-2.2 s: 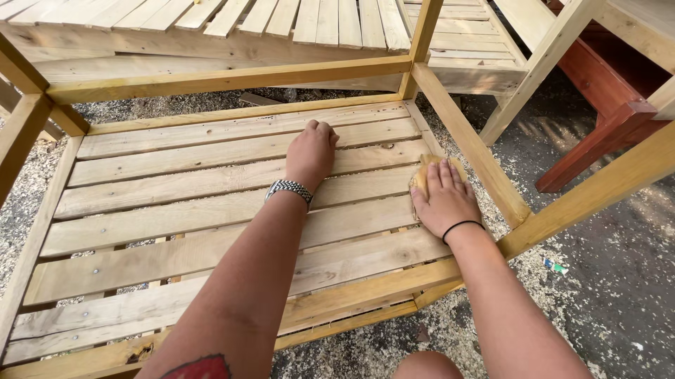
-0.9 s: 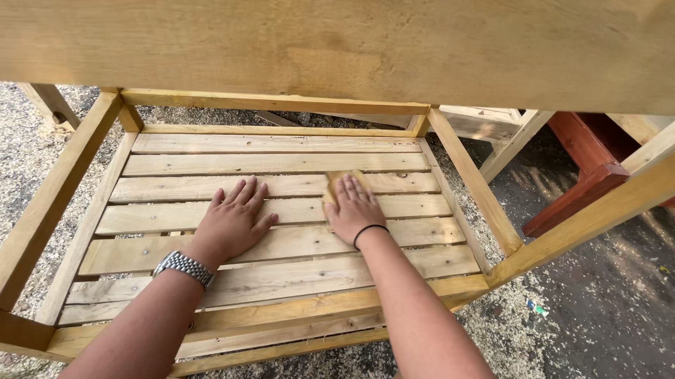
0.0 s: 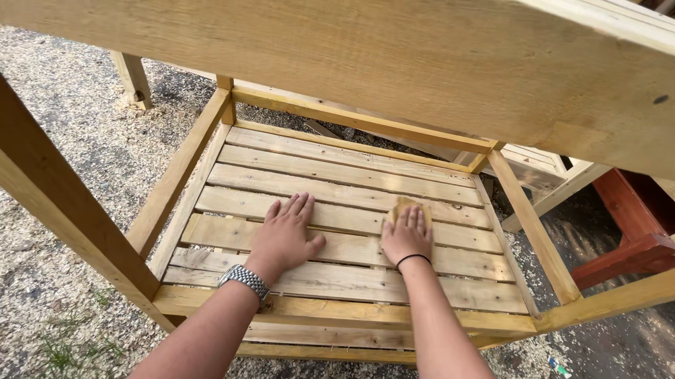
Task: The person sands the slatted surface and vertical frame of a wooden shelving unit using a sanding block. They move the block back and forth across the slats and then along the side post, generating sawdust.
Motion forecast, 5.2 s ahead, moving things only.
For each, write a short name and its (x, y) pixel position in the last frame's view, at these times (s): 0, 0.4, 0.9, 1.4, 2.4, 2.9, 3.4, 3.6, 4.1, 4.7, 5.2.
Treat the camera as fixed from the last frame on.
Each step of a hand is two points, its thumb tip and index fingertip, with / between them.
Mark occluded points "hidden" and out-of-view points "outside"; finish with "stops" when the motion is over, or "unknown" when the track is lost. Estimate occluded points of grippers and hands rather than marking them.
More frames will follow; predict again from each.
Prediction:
tan and black sandpaper sheet: (409, 217) (416, 207) (342, 189) (305, 184) (460, 233) (380, 250) (344, 273) (446, 279) (378, 269) (424, 265) (462, 273)
left hand: (320, 234)/(305, 193) (313, 219)/(298, 184) (308, 212)/(287, 177) (303, 201)/(284, 171) (305, 201)/(288, 171) (302, 203)/(282, 170) (331, 243)/(322, 193) (325, 252)/(322, 209) (316, 260)/(312, 225) (321, 276)/(327, 247) (343, 265)/(337, 244)
right hand: (387, 218)/(407, 204) (397, 207)/(414, 192) (328, 202)/(341, 182) (286, 214)/(292, 179) (442, 229)/(455, 213) (363, 265)/(373, 238) (322, 295)/(336, 260) (427, 283)/(440, 258) (372, 275)/(370, 254) (405, 275)/(413, 254) (438, 273)/(454, 252)

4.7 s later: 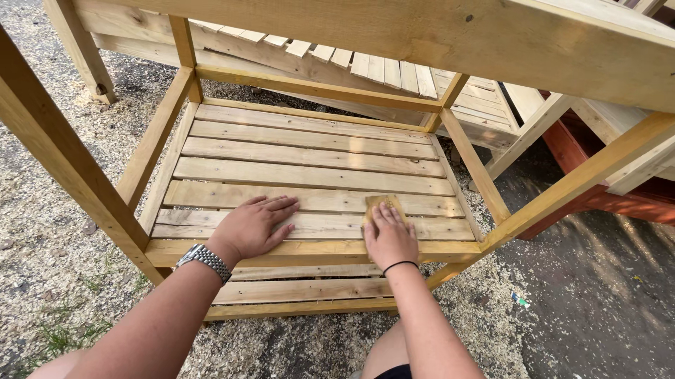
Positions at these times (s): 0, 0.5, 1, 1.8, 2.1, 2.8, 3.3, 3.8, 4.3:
tan and black sandpaper sheet: (384, 214) (418, 219) (428, 205) (347, 213) (339, 220) (320, 252) (404, 205) (422, 206) (435, 203)
left hand: (291, 226)/(296, 204) (310, 216)/(305, 201) (303, 213)/(299, 208) (286, 202)/(293, 189) (326, 231)/(329, 225) (312, 227)/(317, 230) (311, 217)/(304, 187) (307, 229)/(301, 194) (308, 232)/(295, 192)
right hand: (368, 223)/(375, 207) (397, 221)/(411, 203) (411, 208)/(424, 192) (366, 211)/(353, 200) (368, 221)/(365, 206) (337, 238)/(341, 223) (404, 213)/(408, 188) (420, 214)/(416, 197) (433, 204)/(429, 190)

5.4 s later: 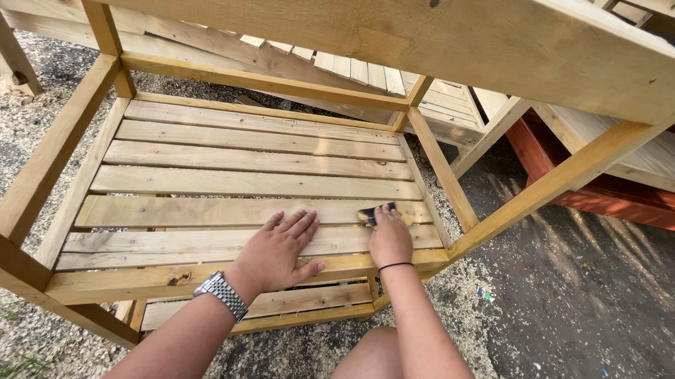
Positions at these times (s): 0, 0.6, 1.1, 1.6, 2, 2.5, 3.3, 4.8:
tan and black sandpaper sheet: (380, 215) (371, 206) (391, 199) (391, 200) (384, 202) (356, 204) (359, 206) (362, 229)
left hand: (324, 263)/(314, 217) (333, 247)/(318, 208) (330, 241)/(318, 208) (330, 240)/(318, 207) stops
right hand: (375, 226)/(376, 210) (375, 219)/(375, 207) (401, 196)/(392, 195) (393, 205)/(382, 198) (387, 208)/(381, 198) (377, 213)/(369, 199) (372, 217)/(363, 202) (363, 240)/(349, 227)

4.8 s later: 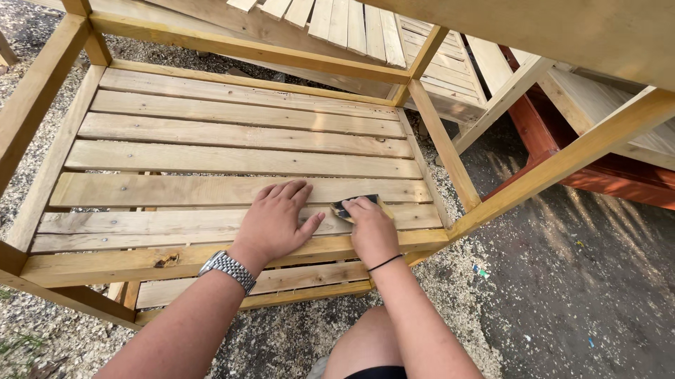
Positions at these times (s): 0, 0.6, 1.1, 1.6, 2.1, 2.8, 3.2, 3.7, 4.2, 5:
tan and black sandpaper sheet: (359, 208) (397, 205) (373, 190) (381, 190) (374, 189) (387, 192) (361, 167) (373, 186) (374, 186) (395, 185)
left hand: (321, 216)/(307, 185) (320, 211)/(307, 187) (321, 211)/(307, 189) (322, 212)/(308, 191) (324, 214)/(309, 188) (318, 203)/(310, 187) (343, 181)/(366, 160) (372, 207)/(382, 206) (373, 214)/(375, 211) (398, 211)/(394, 211)
right hand: (359, 220)/(345, 207) (403, 209)/(394, 202) (371, 195)/(382, 177) (372, 198)/(391, 184) (371, 201)/(389, 188) (395, 184)/(394, 176) (407, 207)/(415, 203) (401, 200)/(414, 193) (400, 200)/(412, 194) (432, 201)/(433, 194)

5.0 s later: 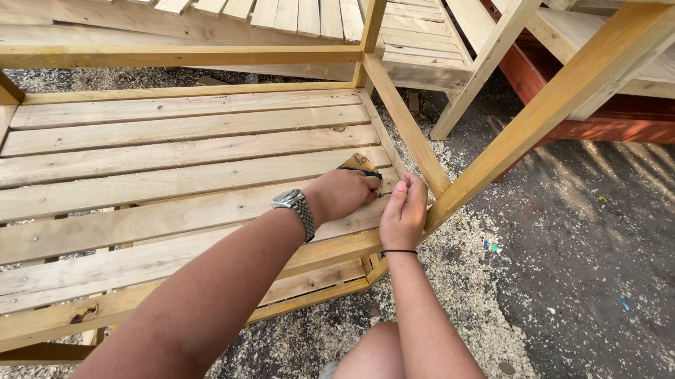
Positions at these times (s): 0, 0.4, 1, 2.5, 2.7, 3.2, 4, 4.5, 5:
tan and black sandpaper sheet: (362, 171) (369, 169) (358, 171) (332, 207) (299, 221) (282, 221) (358, 186) (315, 181) (291, 182)
left hand: (368, 200)/(366, 199) (376, 199)/(372, 198) (367, 196)/(364, 195) (236, 214)/(220, 177) (225, 214)/(215, 179) (212, 217)/(202, 180) (131, 222)/(111, 187) (128, 216)/(117, 187) (126, 214)/(113, 185)
right hand: (402, 182)/(404, 173) (401, 184)/(404, 175) (410, 187)/(411, 175) (316, 220)/(330, 200) (283, 246)/(292, 220) (269, 249)/(276, 222) (314, 187)/(336, 163) (303, 195)/(294, 178) (289, 190)/(286, 168)

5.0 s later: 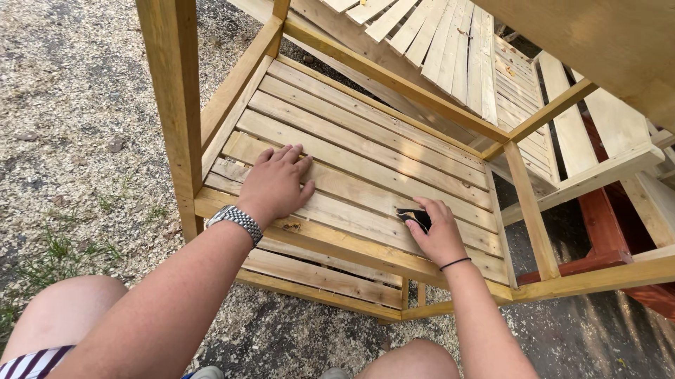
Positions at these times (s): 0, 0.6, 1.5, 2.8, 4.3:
tan and black sandpaper sheet: (415, 218) (396, 214) (401, 215) (380, 208) (428, 232)
left hand: (312, 182)/(307, 156) (313, 181)/(307, 155) (312, 180)/(307, 155) (311, 183)/(306, 157) (311, 203)/(316, 178)
right hand: (410, 223)/(416, 205) (395, 219)/(400, 213) (391, 214)/(398, 211) (375, 211)/(388, 208) (422, 234)/(433, 234)

